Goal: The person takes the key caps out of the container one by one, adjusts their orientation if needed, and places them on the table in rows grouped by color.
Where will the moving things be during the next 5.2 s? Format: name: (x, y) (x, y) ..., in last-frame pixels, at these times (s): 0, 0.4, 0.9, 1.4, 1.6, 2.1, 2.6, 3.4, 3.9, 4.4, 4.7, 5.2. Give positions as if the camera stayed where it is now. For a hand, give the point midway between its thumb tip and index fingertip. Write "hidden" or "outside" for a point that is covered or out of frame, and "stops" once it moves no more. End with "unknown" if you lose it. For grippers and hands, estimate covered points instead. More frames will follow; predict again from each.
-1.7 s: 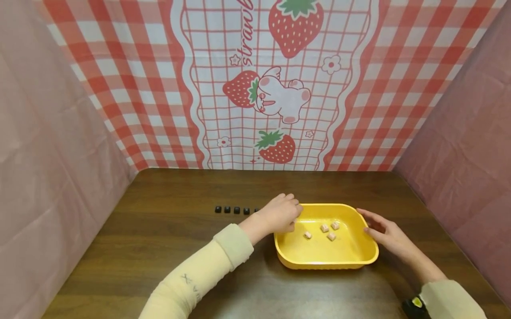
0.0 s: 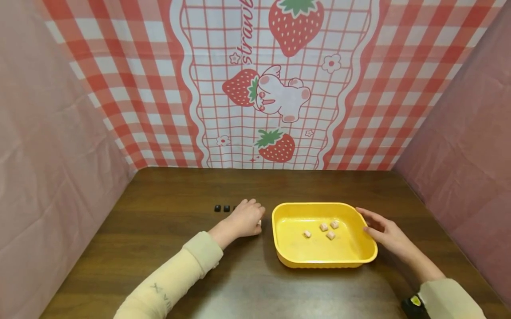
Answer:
pale pink keycap: (307, 234) (307, 234) (307, 234) (307, 234) (307, 234) (308, 234) (309, 234) (308, 233) hidden hidden hidden (269, 210)
left hand: (264, 222) (265, 223) (267, 212) (294, 214) (302, 217) (316, 229) (315, 229) (312, 230) (311, 228) (302, 221) (294, 215) (273, 209)

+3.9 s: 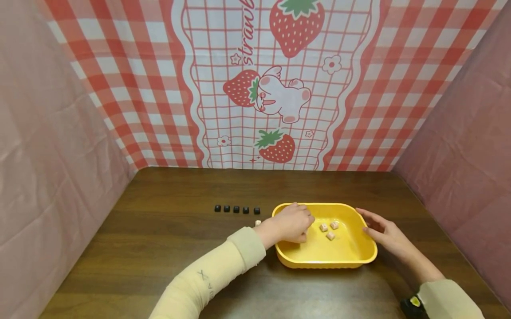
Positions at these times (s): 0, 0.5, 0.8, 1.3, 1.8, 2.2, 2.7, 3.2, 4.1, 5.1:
pale pink keycap: hidden hidden hidden (269, 210) (250, 213) (246, 219) (246, 222) hidden hidden (245, 222)
left hand: (311, 229) (302, 221) (294, 215) (273, 209) (254, 213) (249, 219) (249, 222) (252, 215) (296, 214) (327, 227)

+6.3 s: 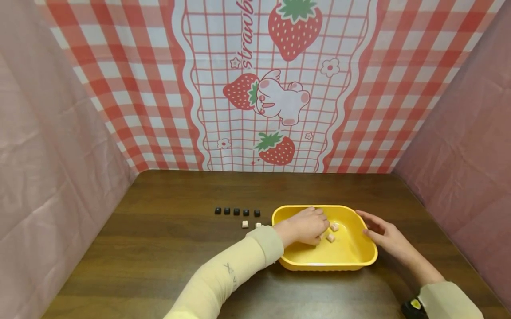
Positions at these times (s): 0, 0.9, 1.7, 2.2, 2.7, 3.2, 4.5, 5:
pale pink keycap: hidden hidden (273, 215) (253, 210) (237, 217) (235, 223) stops
left hand: (326, 232) (311, 226) (278, 214) (257, 211) (241, 218) (239, 223) (266, 207) (289, 205)

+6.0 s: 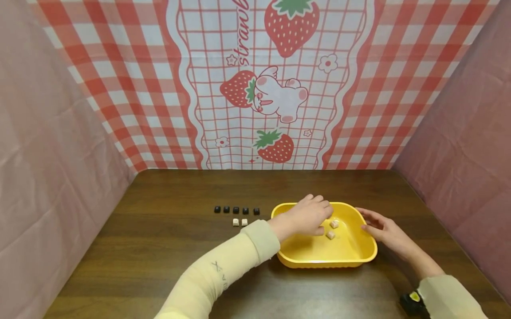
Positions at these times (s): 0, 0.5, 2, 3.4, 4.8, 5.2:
pale pink keycap: (331, 235) (331, 235) hidden (256, 211) (225, 222) (225, 222)
left hand: (329, 223) (334, 230) (321, 225) (259, 211) (230, 221) (232, 218)

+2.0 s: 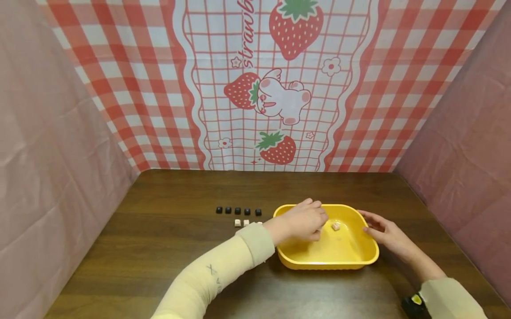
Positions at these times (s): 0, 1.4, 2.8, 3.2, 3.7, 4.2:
pale pink keycap: hidden (258, 211) (227, 222) stops
left hand: (323, 226) (261, 211) (232, 222) (234, 218) (259, 210) (296, 211)

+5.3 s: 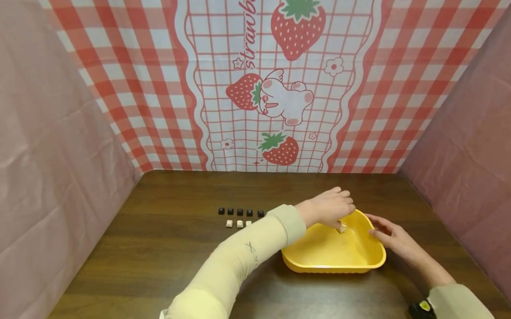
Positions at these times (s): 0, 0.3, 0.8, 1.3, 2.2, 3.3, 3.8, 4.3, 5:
pale pink keycap: (343, 229) (343, 229) hidden hidden hidden (294, 202) (253, 203) (225, 214) (218, 222)
left hand: (350, 222) (353, 224) (354, 228) (354, 229) (345, 219) (296, 201) (255, 203) (228, 214) (222, 223)

